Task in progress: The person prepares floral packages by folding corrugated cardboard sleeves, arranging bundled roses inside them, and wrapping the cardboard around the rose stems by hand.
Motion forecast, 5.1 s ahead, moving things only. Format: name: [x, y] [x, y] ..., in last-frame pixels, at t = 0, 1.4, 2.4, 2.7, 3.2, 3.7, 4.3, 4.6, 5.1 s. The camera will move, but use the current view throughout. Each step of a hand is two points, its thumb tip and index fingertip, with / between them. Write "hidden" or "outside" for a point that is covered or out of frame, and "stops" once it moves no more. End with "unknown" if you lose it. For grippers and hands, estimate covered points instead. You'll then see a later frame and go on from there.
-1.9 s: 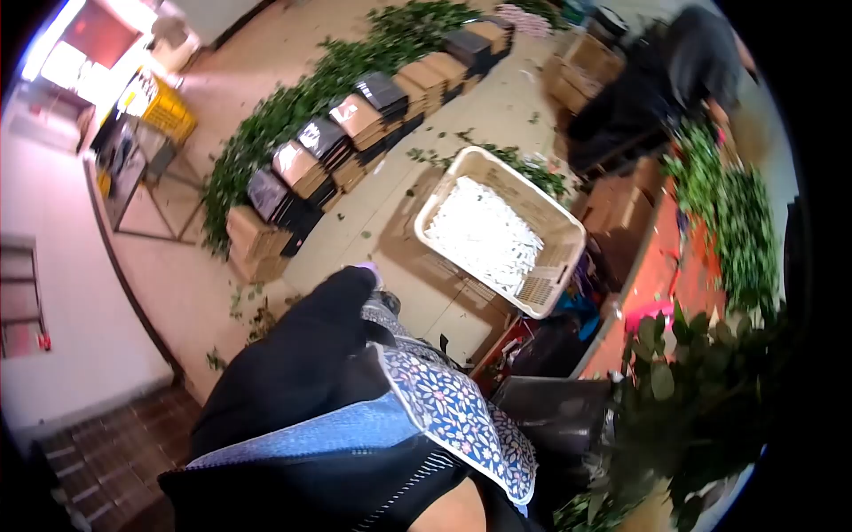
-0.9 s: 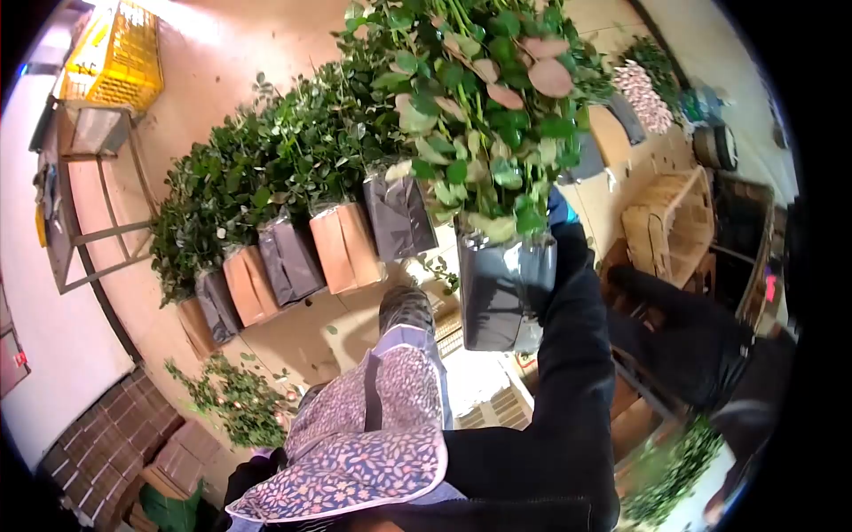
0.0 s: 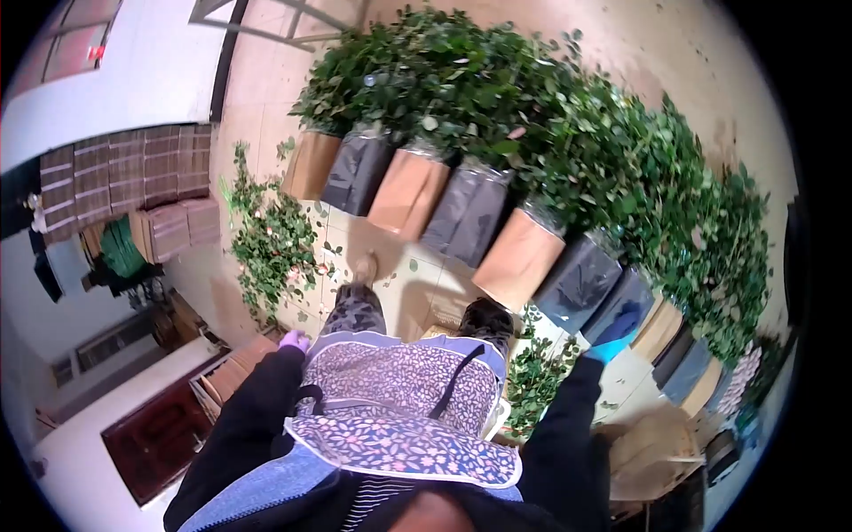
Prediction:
large corrugated cardboard sheet: hidden hidden hidden hidden hidden [255, 424] [260, 420] [259, 444] [243, 475]
left hand: [306, 336]/[301, 331] [315, 157]/[323, 154] [298, 172]/[293, 164] [274, 275]/[276, 269] [330, 253]/[338, 244] [349, 382]/[352, 378] [331, 412]/[335, 406] [328, 438]/[340, 430] [271, 493]/[270, 491]
right hand: [631, 310]/[626, 298] [324, 166]/[322, 150] [339, 225]/[351, 206] [399, 376]/[403, 380] [310, 400]/[312, 394] [262, 384]/[258, 381] [257, 405]/[259, 412] [263, 428]/[266, 426] [265, 462]/[264, 463]

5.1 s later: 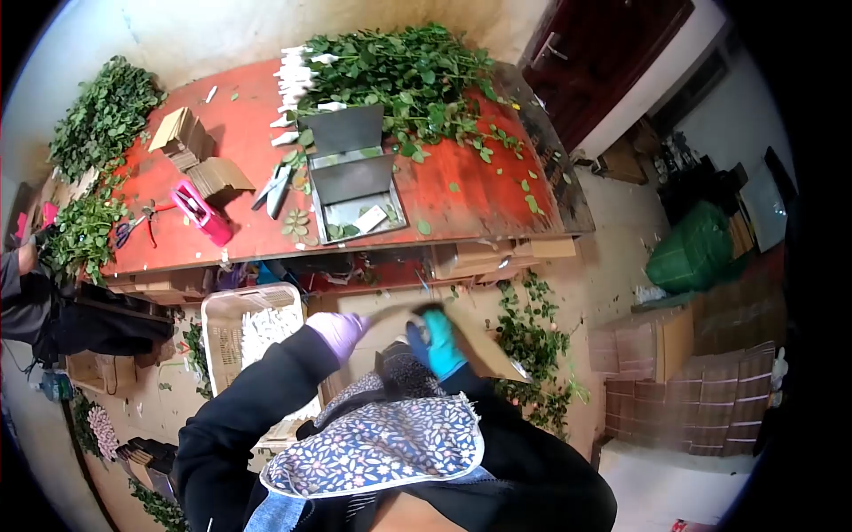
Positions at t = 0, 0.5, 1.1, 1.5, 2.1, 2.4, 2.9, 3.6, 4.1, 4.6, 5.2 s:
large corrugated cardboard sheet: [433, 326] [351, 135] [337, 150] [332, 162] [330, 167] [331, 171] [353, 184] [338, 163] [348, 162] [342, 190] [348, 183]
small cardboard insert: hidden [229, 174] [229, 174] [229, 174] [227, 172] [214, 171] [341, 198] [332, 192] [327, 188] [323, 202] [332, 208]
left hand: [354, 336]/[363, 322] [299, 183]/[297, 184] [306, 182]/[322, 199] [315, 182]/[323, 185] [233, 164]/[213, 154] [211, 167]/[199, 160] [327, 195]/[327, 197] [318, 198]/[315, 202] [309, 185]/[317, 175] [306, 194]/[313, 187] [310, 193]/[317, 187]
right hand: [409, 325]/[412, 313] [359, 149]/[347, 142] [344, 173]/[330, 161] [344, 190]/[329, 168] [341, 189]/[327, 167] [341, 191]/[328, 167] [358, 197]/[350, 186] [335, 190]/[321, 173] [340, 175]/[334, 168] [366, 123]/[368, 119] [353, 51]/[353, 44]

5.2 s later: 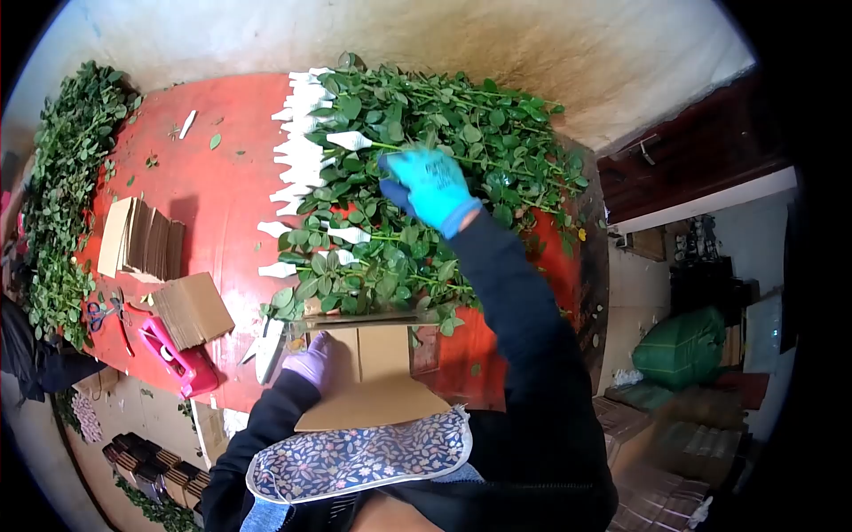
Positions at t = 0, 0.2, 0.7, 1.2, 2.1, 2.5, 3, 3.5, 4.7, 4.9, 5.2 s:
small cardboard insert: [342, 356] [344, 357] [347, 363] [351, 371] [352, 364] [353, 366] [352, 364] [353, 365] [320, 354] stops
bunch of pink roses: [419, 153] [426, 161] [432, 106] [534, 67] [402, 183] [449, 168] [473, 153] [418, 241] [506, 207] [606, 208] [714, 338]
single rose with white bud net: hidden hidden hidden hidden hidden [323, 187] [338, 162] [326, 217] [366, 215] [353, 222] [308, 208]
left hand: [322, 359]/[326, 340] [328, 357]/[330, 341] [328, 363]/[329, 349] [326, 366]/[327, 352] [325, 365]/[326, 353] [325, 367]/[326, 355] [328, 359]/[326, 351] [326, 364]/[327, 352] [354, 254]/[351, 195] [346, 234]/[353, 224] [307, 204]/[307, 196]
right hand: [390, 184]/[390, 164] [408, 165]/[411, 151] [405, 116]/[404, 97] [512, 43]/[488, 42] [401, 190]/[387, 169] [424, 175]/[413, 152] [422, 157]/[418, 124] [401, 244]/[381, 221] [490, 197]/[476, 194] [645, 222]/[635, 212] [739, 333]/[740, 319]

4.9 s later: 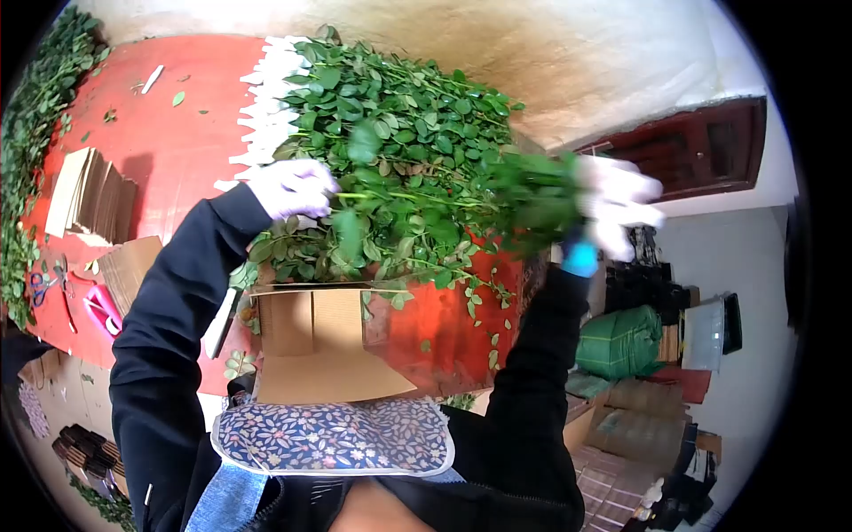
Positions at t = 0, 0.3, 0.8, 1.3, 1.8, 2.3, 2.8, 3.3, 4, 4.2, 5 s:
bunch of pink roses: [559, 202] [654, 328] [430, 327] [358, 308] [358, 322] [334, 320] [340, 316] [341, 319] [333, 319] stops
single rose with white bud net: [313, 194] [263, 179] hidden hidden hidden hidden hidden hidden hidden hidden hidden
white foam bud nets: hidden hidden hidden hidden [317, 320] [292, 317] [299, 314] [298, 309] [273, 307] [230, 310] [275, 322]
left hand: [323, 200]/[328, 191] [271, 172]/[270, 164] [222, 310]/[223, 304] [287, 320]/[289, 297] [293, 333]/[298, 315] [283, 331]/[277, 315] [294, 314]/[298, 296] [288, 297]/[289, 295] [278, 288]/[274, 291] [238, 285]/[237, 286] [266, 328]/[263, 326]
right hand: [598, 215]/[590, 206] [679, 324]/[680, 313] [430, 334]/[424, 316] [359, 324]/[364, 313] [369, 328]/[368, 313] [343, 312]/[345, 309] [342, 309]/[332, 285] [339, 308]/[327, 288] [340, 307]/[327, 283] stops

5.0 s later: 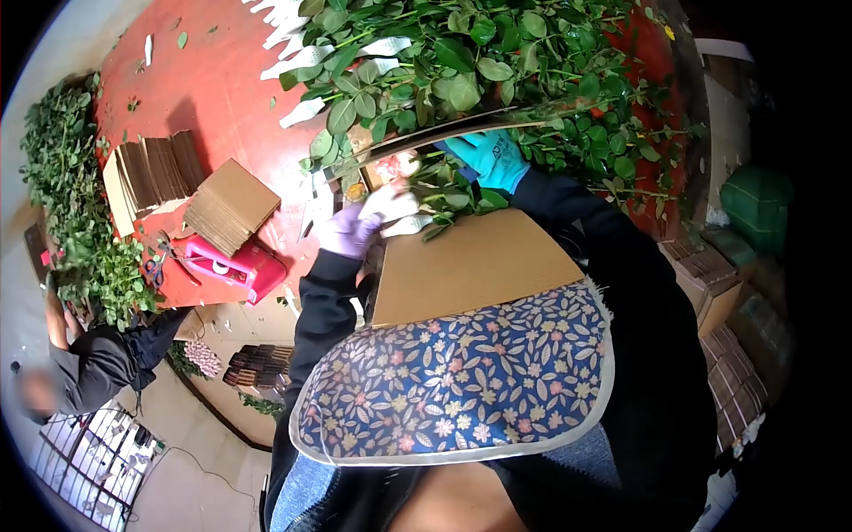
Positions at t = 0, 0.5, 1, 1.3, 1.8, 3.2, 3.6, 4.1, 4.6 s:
bunch of pink roses: [450, 184] [455, 174] [475, 155] [483, 151] [483, 151] [489, 145] [488, 147] [489, 147] [495, 151]
white foam bud nets: [382, 203] [303, 342] hidden hidden hidden hidden hidden hidden hidden
white foam bud net: [406, 226] [406, 226] [409, 222] [395, 228] [304, 320] hidden hidden hidden hidden
left hand: [371, 215]/[369, 212] [317, 352]/[291, 334] [396, 232]/[391, 230] [379, 235]/[375, 235] [319, 317]/[315, 322] [390, 238]/[402, 229] [394, 220]/[395, 212] [395, 221]/[400, 207] [395, 216]/[400, 189]
right hand: [460, 161]/[435, 134] [459, 166]/[432, 136] [436, 220]/[442, 210] [434, 221]/[438, 213] [432, 215]/[431, 208] [418, 209]/[422, 196] [411, 195]/[405, 178] [413, 189]/[402, 166] [432, 160]/[423, 144]

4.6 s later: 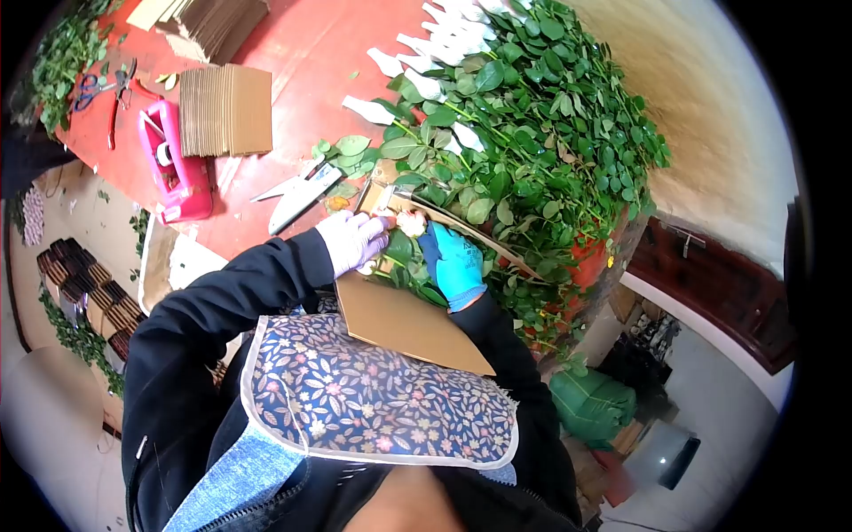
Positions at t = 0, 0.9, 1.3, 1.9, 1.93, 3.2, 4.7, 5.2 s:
large corrugated cardboard sheet: [413, 293] [413, 293] [413, 293] [407, 280] [409, 283] [416, 170] stops
bunch of pink roses: [437, 255] [399, 258] [389, 253] [402, 242] [402, 242] [428, 187] stops
large corrugated cardboard sheet: hidden hidden hidden hidden hidden [496, 332] [474, 354] [466, 415]
left hand: [364, 253]/[386, 237] [372, 256]/[395, 237] [371, 222]/[388, 219] [342, 200]/[360, 207] [342, 204]/[359, 210] [265, 136]/[279, 120] [285, 274]/[286, 265] [330, 256]/[325, 254]
right hand: [426, 237]/[429, 221] [410, 224]/[409, 213] [422, 235]/[419, 215] [421, 237]/[420, 215] [423, 238]/[422, 217] [490, 357]/[486, 352] [471, 393]/[473, 390] [431, 406]/[438, 405]

